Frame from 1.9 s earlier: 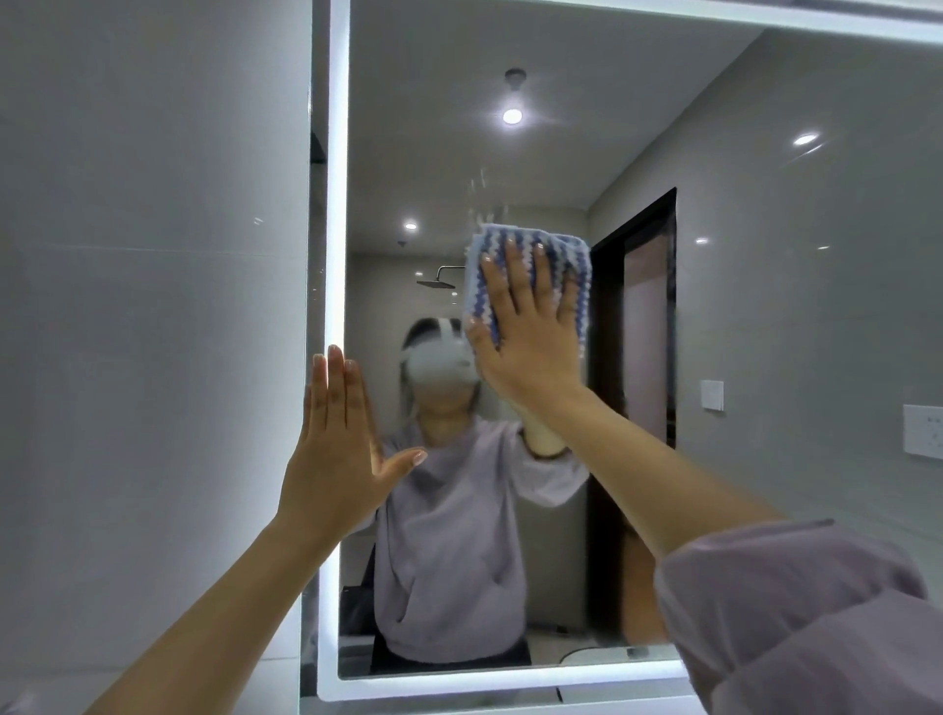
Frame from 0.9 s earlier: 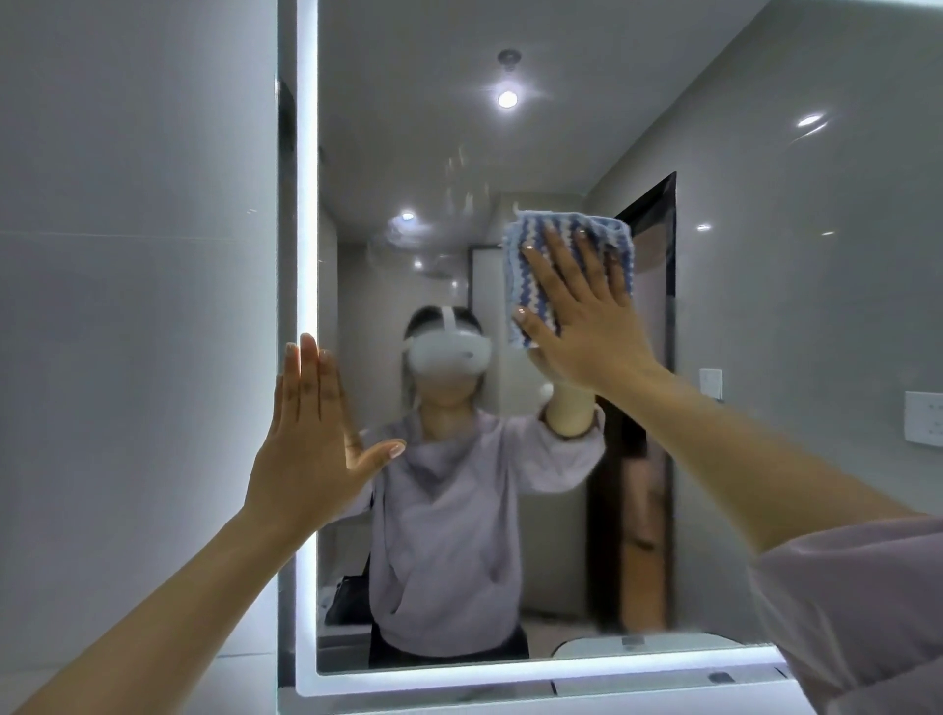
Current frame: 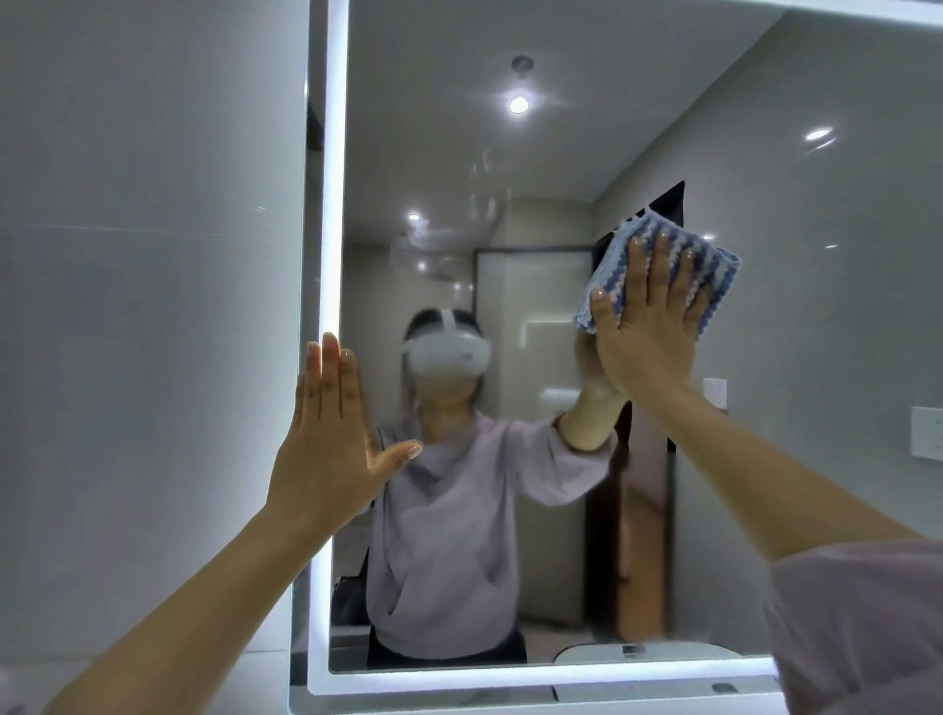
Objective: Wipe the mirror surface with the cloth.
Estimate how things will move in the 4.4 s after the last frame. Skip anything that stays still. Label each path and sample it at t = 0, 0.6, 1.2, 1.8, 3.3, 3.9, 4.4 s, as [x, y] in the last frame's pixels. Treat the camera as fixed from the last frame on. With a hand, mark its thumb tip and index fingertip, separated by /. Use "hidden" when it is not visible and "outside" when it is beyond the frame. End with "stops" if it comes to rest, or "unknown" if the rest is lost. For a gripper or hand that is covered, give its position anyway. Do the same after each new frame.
blue and white striped cloth: [659, 280] [417, 234] [482, 189] [649, 200] [643, 221] [630, 260] [481, 322]
right hand: [601, 287]/[646, 236] [364, 264]/[379, 187] [430, 217]/[445, 141] [592, 205]/[642, 159] [591, 239]/[622, 179] [570, 272]/[617, 218] [439, 359]/[442, 289]

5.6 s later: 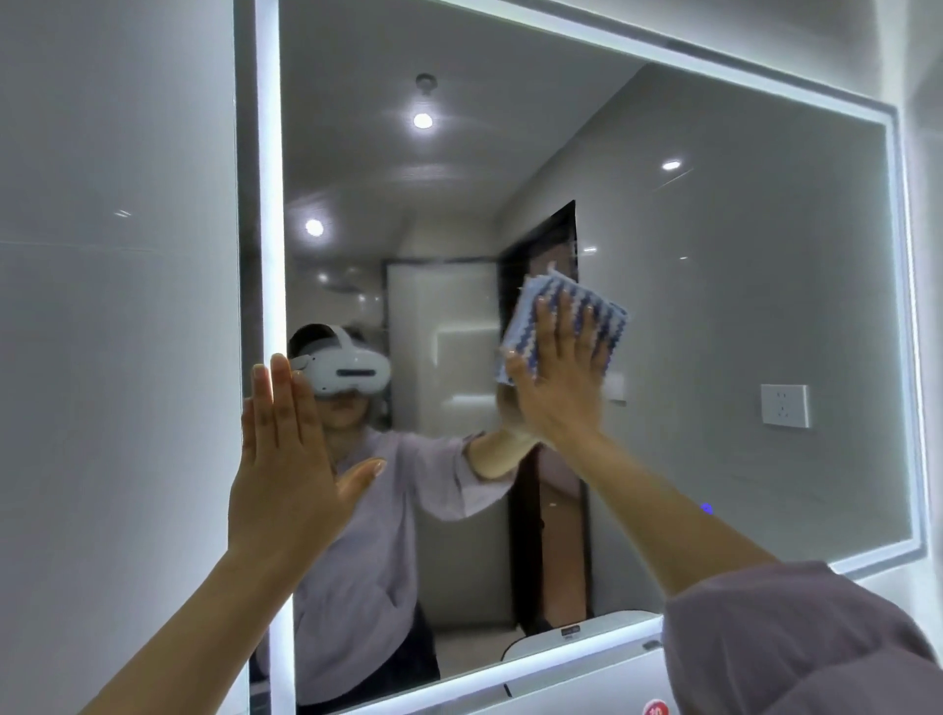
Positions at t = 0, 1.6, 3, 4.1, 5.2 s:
blue and white striped cloth: [563, 332] [633, 371] [705, 222] [643, 224] [620, 258]
left hand: [386, 460]/[293, 369] [441, 501]/[389, 400] [636, 402]/[565, 337] stops
right hand: [514, 344]/[554, 294] [603, 402]/[599, 343] [664, 244]/[685, 186] [621, 236]/[621, 186] [596, 285]/[596, 225]

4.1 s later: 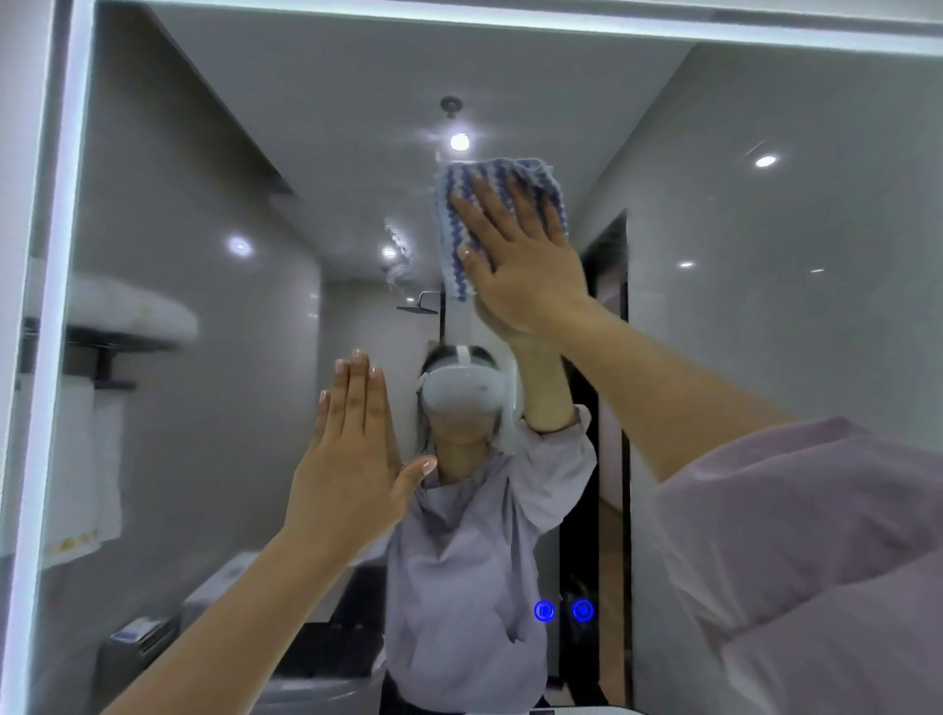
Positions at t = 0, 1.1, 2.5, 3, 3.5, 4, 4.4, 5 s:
blue and white striped cloth: [501, 227] [464, 269] [596, 308] [529, 348] [592, 348] [742, 364] [727, 370] [572, 370]
right hand: [466, 243]/[468, 183] [428, 302]/[428, 232] [543, 331]/[586, 266] [477, 376]/[495, 309] [545, 378]/[562, 309] [689, 378]/[720, 327] [672, 378]/[713, 334] [514, 393]/[544, 328]

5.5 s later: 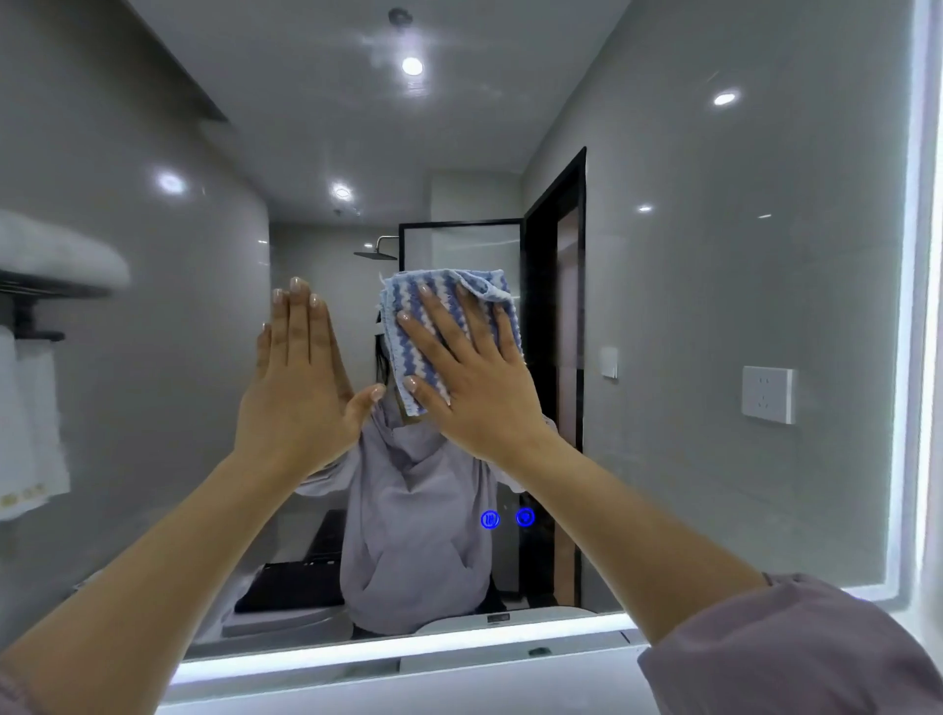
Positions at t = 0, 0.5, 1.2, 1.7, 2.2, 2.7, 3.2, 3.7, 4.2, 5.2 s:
blue and white striped cloth: [452, 338] [589, 360] [641, 386] [537, 434] [503, 445] [622, 395] [614, 467] [600, 589] [601, 502] [597, 577]
right hand: [416, 371]/[414, 308] [552, 386]/[558, 330] [598, 396]/[635, 353] [490, 460]/[520, 405] [464, 473]/[473, 410] [583, 414]/[592, 361] [573, 489]/[585, 429] [560, 616]/[566, 555] [561, 518]/[582, 468] [558, 606]/[562, 543]

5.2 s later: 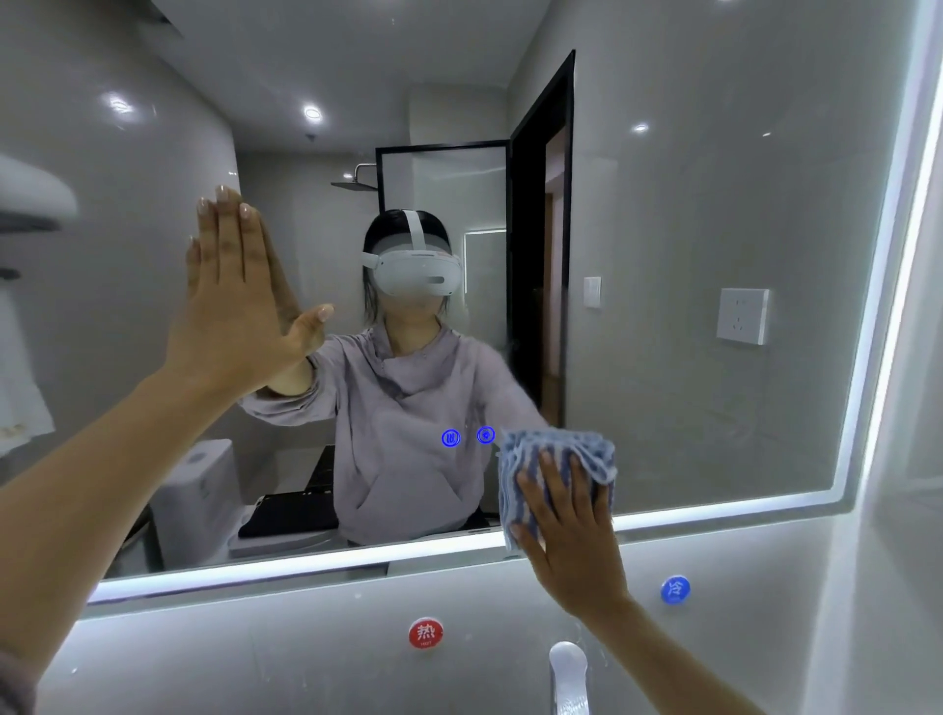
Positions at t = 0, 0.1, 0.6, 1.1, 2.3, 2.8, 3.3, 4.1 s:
blue and white striped cloth: [557, 489] [558, 511] [571, 442] [592, 252] [492, 320] [580, 310] [646, 312] [697, 298]
left hand: [330, 296]/[237, 200] [329, 297]/[237, 202] [327, 296]/[238, 201] [327, 298]/[237, 200] [326, 298]/[232, 199] [328, 303]/[241, 206] [522, 360]/[415, 278] [599, 299]/[532, 214]
right hand: [520, 516]/[525, 459] [524, 536]/[529, 481] [533, 460]/[549, 406] [549, 274]/[579, 216] [462, 350]/[464, 289] [543, 338]/[550, 278] [614, 342]/[612, 285] [670, 323]/[661, 269]

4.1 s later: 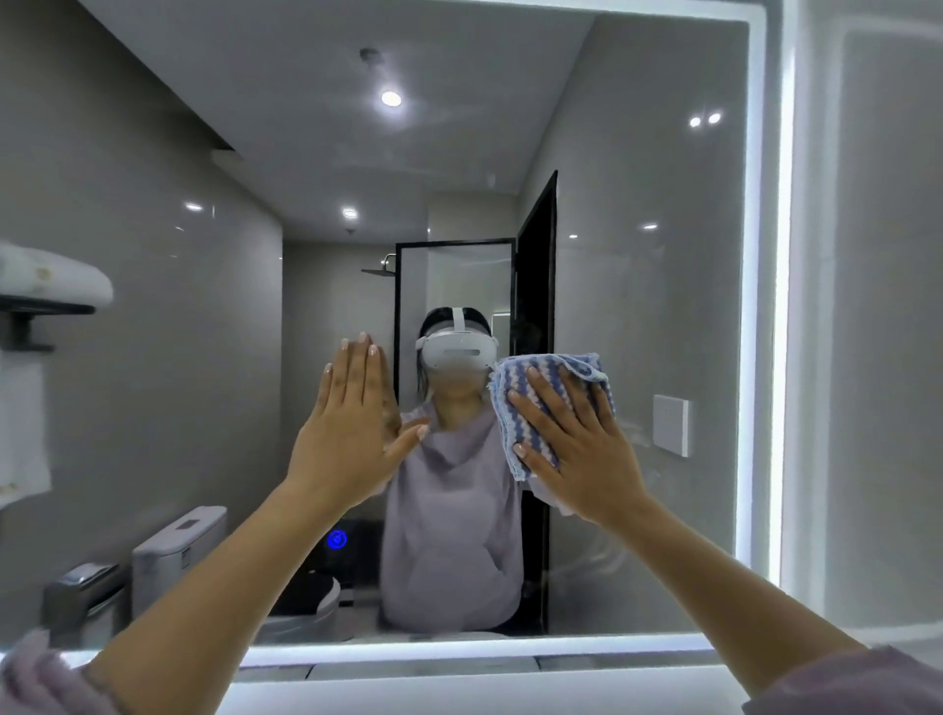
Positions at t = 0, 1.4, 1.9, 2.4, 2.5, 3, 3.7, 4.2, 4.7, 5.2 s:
blue and white striped cloth: [553, 416] [510, 297] [454, 294] [613, 263] [649, 265] [663, 266] [418, 216] [374, 222] [581, 184] [672, 221]
right hand: [525, 439]/[520, 385] [460, 320]/[488, 260] [412, 325]/[419, 264] [572, 280]/[592, 226] [608, 281]/[634, 229] [609, 262]/[661, 222] [370, 240]/[387, 167] [338, 260]/[335, 190] [533, 205]/[560, 142] [619, 222]/[665, 180]

